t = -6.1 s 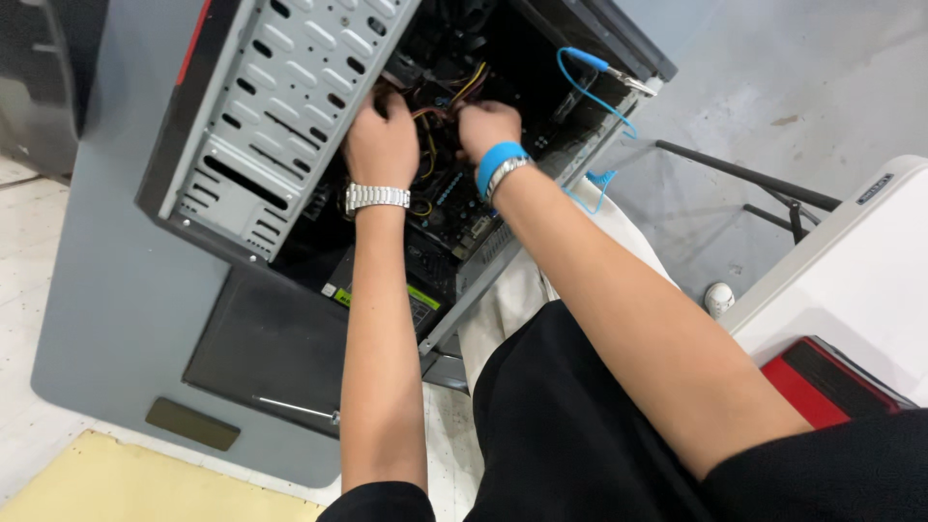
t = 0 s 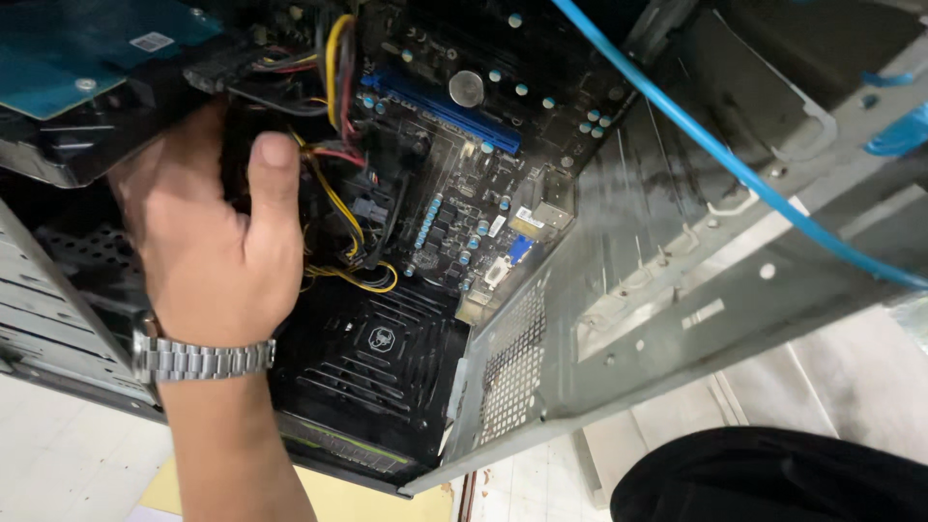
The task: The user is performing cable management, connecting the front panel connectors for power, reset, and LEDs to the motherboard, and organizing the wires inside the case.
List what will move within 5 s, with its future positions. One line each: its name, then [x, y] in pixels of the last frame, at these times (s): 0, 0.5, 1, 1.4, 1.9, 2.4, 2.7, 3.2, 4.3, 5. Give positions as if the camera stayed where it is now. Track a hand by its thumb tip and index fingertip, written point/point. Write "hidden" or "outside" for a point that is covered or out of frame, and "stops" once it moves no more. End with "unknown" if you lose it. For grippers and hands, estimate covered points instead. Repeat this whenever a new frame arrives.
red, yellow and black power cable bundle: [331, 148] [322, 169] [319, 148] [272, 152] [242, 173] [244, 162] [284, 123] [160, 253] [265, 178] [244, 224]
left hand: [271, 142]/[237, 101] [231, 138]/[240, 130] [233, 132]/[225, 108] [163, 185]/[166, 157] [164, 197]/[147, 204] [122, 168]/[127, 143] [170, 129]/[161, 114] [148, 325]/[123, 330] outside/[401, 492] [380, 218]/[336, 193]

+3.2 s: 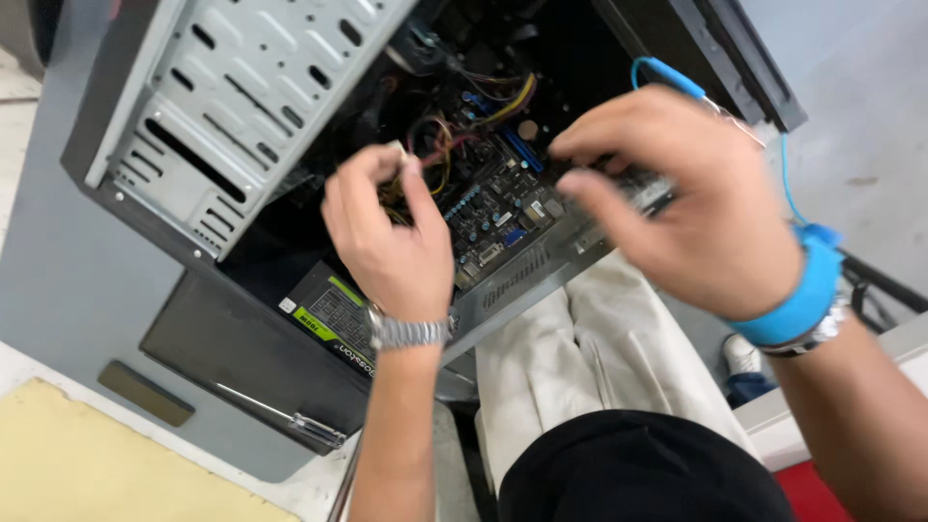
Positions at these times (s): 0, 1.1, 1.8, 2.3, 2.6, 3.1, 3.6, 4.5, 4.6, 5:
red, yellow and black power cable bundle: [452, 135] [432, 137] [473, 143] [445, 166] [456, 156] [457, 138] [470, 154] [442, 159] [442, 154] [432, 141]
left hand: [405, 169]/[397, 166] [481, 349]/[470, 329] [475, 186]/[460, 162] [494, 243]/[487, 212] [455, 207]/[453, 201] [425, 174]/[426, 172] [455, 205]/[453, 190] [410, 232]/[406, 227] [403, 225]/[401, 221] [387, 214]/[388, 209]
right hand: [561, 185]/[559, 158] [529, 198]/[517, 154] [505, 135]/[492, 125] [522, 172]/[520, 159] [529, 167]/[514, 152] [519, 186]/[535, 163] [520, 170]/[505, 138] [472, 162]/[487, 140] [475, 155]/[493, 135] [478, 110]/[481, 109]

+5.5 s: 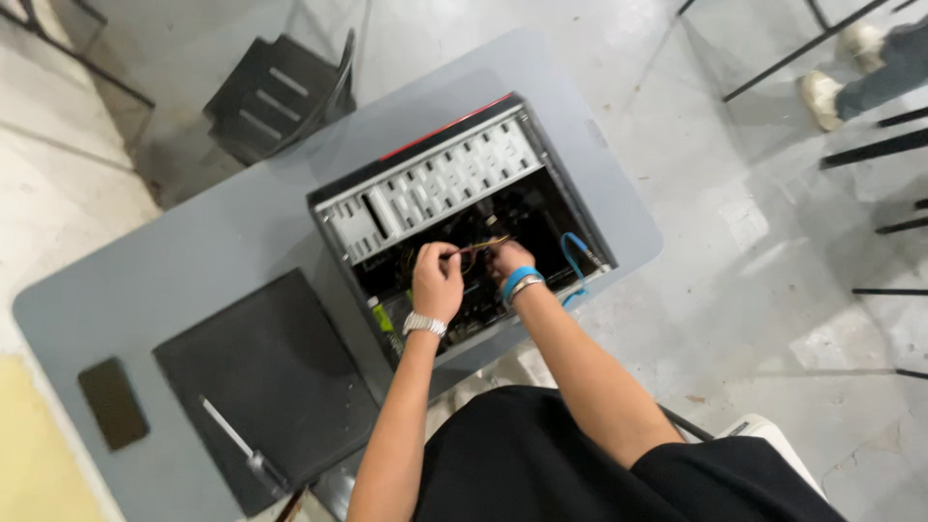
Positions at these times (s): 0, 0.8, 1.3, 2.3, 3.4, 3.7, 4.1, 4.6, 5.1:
left hand: [457, 261]/[455, 258] [458, 262]/[457, 258] [450, 258]/[449, 254] [450, 268]/[451, 266] [438, 275]/[439, 253] [394, 327]/[395, 307] [405, 354]/[382, 321] [439, 314]/[429, 297] [462, 266]/[467, 261]
right hand: [491, 261]/[493, 262] [481, 247]/[484, 253] [479, 246]/[487, 241] [485, 218]/[481, 232] [485, 245]/[506, 249] [529, 247]/[529, 255] [516, 253]/[514, 255] [502, 299]/[495, 287] [559, 302]/[539, 269]

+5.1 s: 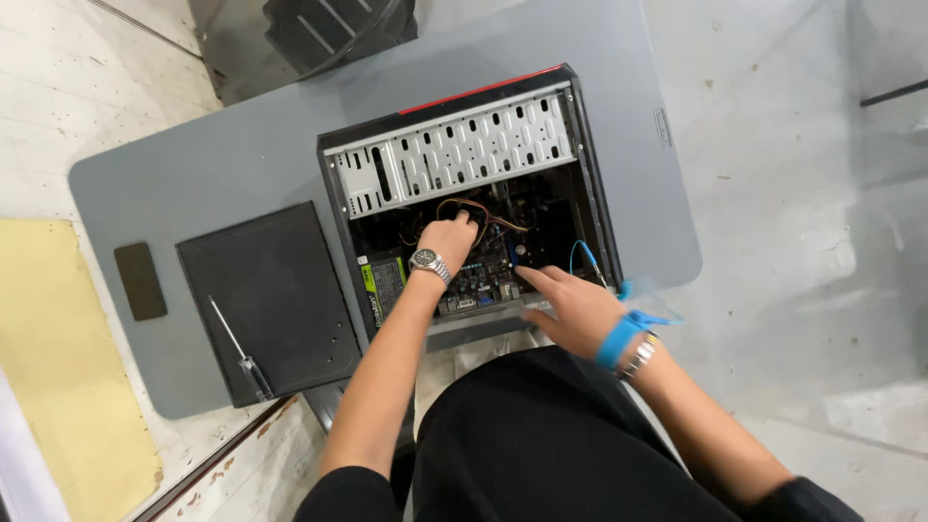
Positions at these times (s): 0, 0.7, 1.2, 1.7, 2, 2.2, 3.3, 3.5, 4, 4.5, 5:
left hand: [462, 244]/[469, 239] [432, 248]/[422, 258] [428, 276]/[438, 269] [438, 301]/[437, 311] [436, 300]/[435, 310] [436, 306]/[435, 312] [439, 296]/[437, 303] [438, 294]/[437, 302] [438, 296]/[437, 302] [439, 298]/[439, 304] [446, 297]/[445, 300]
right hand: [530, 320]/[524, 278] [565, 309]/[556, 269] [490, 290]/[476, 260] [475, 276]/[470, 257] [460, 268]/[460, 258] [487, 263]/[493, 250] [563, 287]/[558, 274] [638, 243]/[642, 233] [616, 253]/[618, 244] [618, 252]/[618, 244] [606, 255]/[605, 246]

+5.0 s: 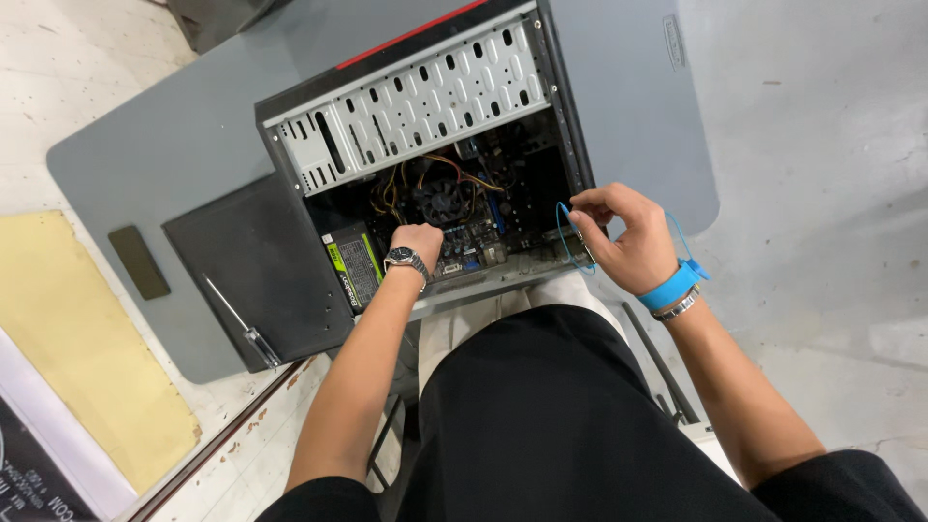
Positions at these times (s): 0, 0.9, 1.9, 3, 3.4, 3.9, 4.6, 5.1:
red, yellow and black power cable bundle: [458, 170] [449, 191] [486, 219] [436, 189] [439, 202] stops
left hand: [427, 257]/[427, 259] [406, 219]/[399, 213] [466, 254]/[460, 252] [427, 293]/[421, 266] [393, 269]/[394, 257] [346, 255]/[340, 242] [380, 202]/[376, 191] [409, 199]/[411, 191]
right hand: [576, 218]/[574, 208] [546, 244]/[542, 232] [501, 235]/[522, 207] [461, 192]/[455, 186] [461, 198]/[455, 186] [445, 192]/[442, 180] [444, 194]/[447, 193] [445, 196]/[445, 193]

